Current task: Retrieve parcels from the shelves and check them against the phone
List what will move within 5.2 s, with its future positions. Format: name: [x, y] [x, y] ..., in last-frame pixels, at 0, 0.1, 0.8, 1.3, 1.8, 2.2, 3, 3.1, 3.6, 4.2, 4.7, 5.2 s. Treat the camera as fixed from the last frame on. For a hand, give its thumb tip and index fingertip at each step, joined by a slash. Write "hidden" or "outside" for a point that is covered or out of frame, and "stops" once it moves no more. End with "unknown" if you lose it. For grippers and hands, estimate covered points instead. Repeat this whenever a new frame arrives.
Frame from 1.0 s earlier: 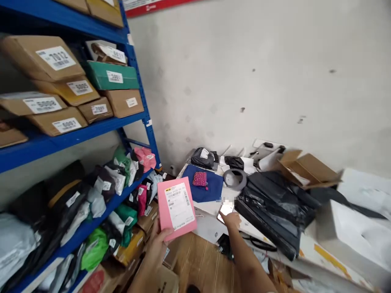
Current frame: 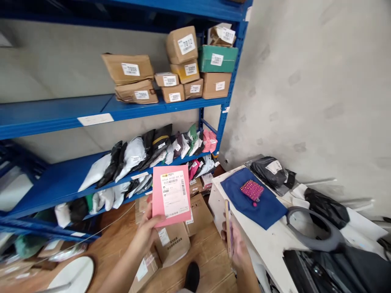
pink parcel box: [171, 195] [144, 202] hidden hidden hidden hidden hidden hidden hidden hidden hidden hidden
smartphone with red and white app screen: [220, 228] [211, 224] outside hidden hidden hidden hidden hidden hidden hidden hidden hidden
left hand: [165, 215]/[161, 197] [141, 225]/[140, 207] unknown

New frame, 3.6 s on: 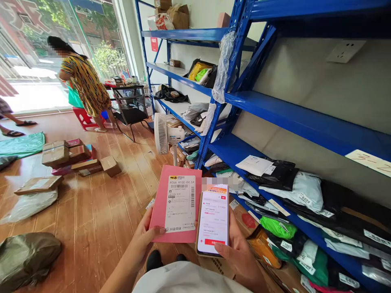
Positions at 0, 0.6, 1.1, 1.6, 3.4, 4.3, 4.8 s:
pink parcel box: [177, 203] [37, 179] outside outside [63, 76] outside outside
smartphone with red and white app screen: [213, 220] [112, 188] [12, 166] [34, 133] [90, 86] hidden hidden
left hand: [165, 226]/[164, 198] [61, 207]/[76, 190] outside outside [68, 94]/[66, 95] [4, 66]/[2, 68] outside
right hand: [218, 243]/[221, 200] [99, 204]/[131, 173] outside/[41, 156] [23, 134]/[49, 130] [90, 82]/[91, 87] unknown

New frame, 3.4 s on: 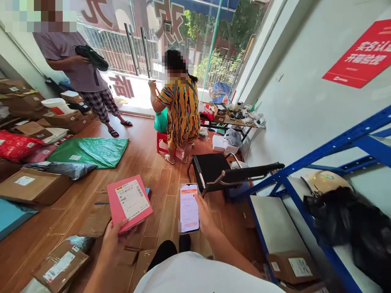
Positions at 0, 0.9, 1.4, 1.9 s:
pink parcel box: [129, 203] [97, 79] [91, 65] [110, 49]
left hand: [129, 219]/[124, 213] [103, 92]/[102, 93] [97, 74]/[97, 77] [140, 91]/[142, 95]

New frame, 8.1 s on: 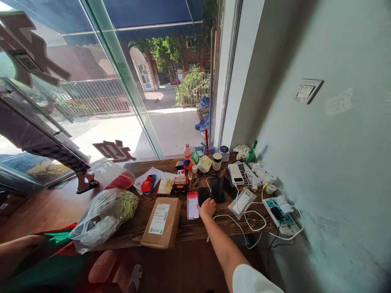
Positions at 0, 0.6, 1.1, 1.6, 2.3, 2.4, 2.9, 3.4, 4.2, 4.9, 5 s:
black smartphone with timer screen: [204, 197] [206, 213] [193, 251] [196, 256] [200, 246] [200, 245] [202, 242] [201, 230] [212, 191] stops
right hand: [200, 205]/[209, 199] [210, 211]/[212, 206] [203, 261]/[207, 239] [201, 258]/[197, 245] [200, 271]/[203, 236] [203, 271]/[203, 235] [205, 263]/[205, 231] [187, 262]/[206, 228] [209, 203]/[217, 188] [210, 207]/[215, 187] [210, 208]/[215, 187]

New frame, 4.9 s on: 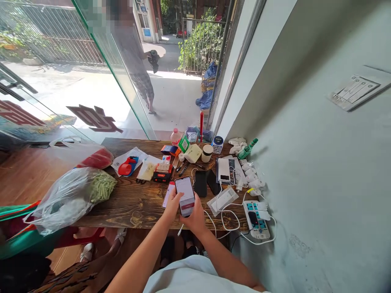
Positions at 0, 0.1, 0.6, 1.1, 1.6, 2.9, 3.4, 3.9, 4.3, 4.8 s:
black smartphone with timer screen: [186, 196] [185, 199] [185, 202] [195, 201] [197, 193] [187, 190] [195, 189] stops
black phone with dark screen: [200, 183] [200, 183] [200, 183] [200, 183] [200, 183] [200, 181] [248, 156] [236, 171] [235, 177] [234, 179]
left hand: [184, 193]/[183, 185] [183, 191]/[183, 186] [191, 202]/[182, 188] [177, 205]/[168, 197] [183, 200]/[181, 194] [183, 190]/[181, 187] [193, 188]/[191, 185] [193, 193]/[192, 192] [188, 203]/[187, 202] [166, 219]/[166, 216]
right hand: [182, 214]/[193, 192] [182, 216]/[193, 194] [181, 222]/[193, 199] [189, 214]/[201, 199] [190, 204]/[202, 194] [199, 185]/[202, 185] [249, 156]/[245, 158] [238, 170]/[239, 174] [237, 178]/[240, 179] [198, 198]/[206, 189]

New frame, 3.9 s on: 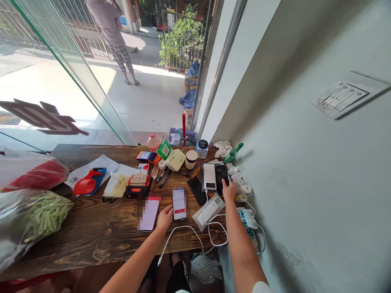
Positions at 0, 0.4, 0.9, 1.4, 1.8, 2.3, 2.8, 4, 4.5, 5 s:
black smartphone with timer screen: [179, 203] [179, 203] [178, 204] [179, 201] [187, 194] [184, 202] [184, 205] hidden hidden hidden
black phone with dark screen: [222, 179] [222, 185] [221, 188] [221, 188] [221, 188] [221, 188] [221, 188] hidden hidden hidden
left hand: [175, 209]/[175, 207] [169, 225]/[169, 221] [141, 249]/[141, 244] [108, 292]/[111, 283] outside/[109, 290] outside [141, 247]/[129, 238] unknown
right hand: [224, 178]/[225, 182] [224, 187]/[227, 186] [181, 215]/[190, 203] [176, 211]/[189, 201] [180, 198]/[196, 191] [185, 184]/[192, 179] [175, 221]/[191, 207] unknown

